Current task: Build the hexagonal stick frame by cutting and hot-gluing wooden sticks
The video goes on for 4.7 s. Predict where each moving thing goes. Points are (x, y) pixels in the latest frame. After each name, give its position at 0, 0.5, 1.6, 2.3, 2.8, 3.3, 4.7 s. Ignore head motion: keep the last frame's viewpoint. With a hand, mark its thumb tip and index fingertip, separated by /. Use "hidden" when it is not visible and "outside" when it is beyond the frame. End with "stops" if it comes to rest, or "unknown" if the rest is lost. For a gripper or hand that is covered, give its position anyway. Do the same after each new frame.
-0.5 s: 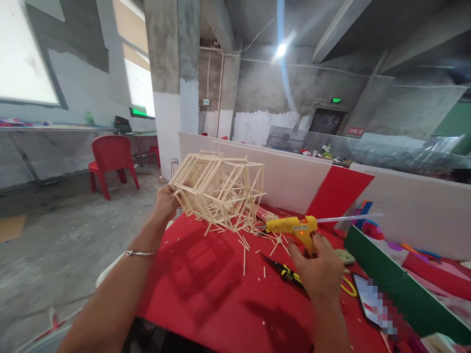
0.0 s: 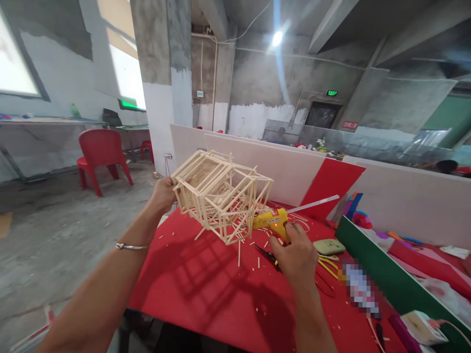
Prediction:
hexagonal wooden stick frame: (222, 194) (225, 196) (226, 198) (225, 199) (224, 206) stops
yellow hot glue gun: (274, 222) (273, 224) (272, 227) (273, 227) (292, 222) (284, 224) (273, 228)
left hand: (194, 184)/(190, 184) (199, 183)/(194, 184) (199, 184)/(194, 185) (198, 184)/(193, 186) (205, 187)/(199, 189) (206, 180)/(198, 182) (211, 183)/(203, 184)
right hand: (277, 234)/(282, 223) (281, 235)/(282, 225) (281, 239)/(279, 229) (282, 240)/(283, 231) (293, 233)/(303, 225) (280, 235)/(294, 228) (281, 242)/(283, 232)

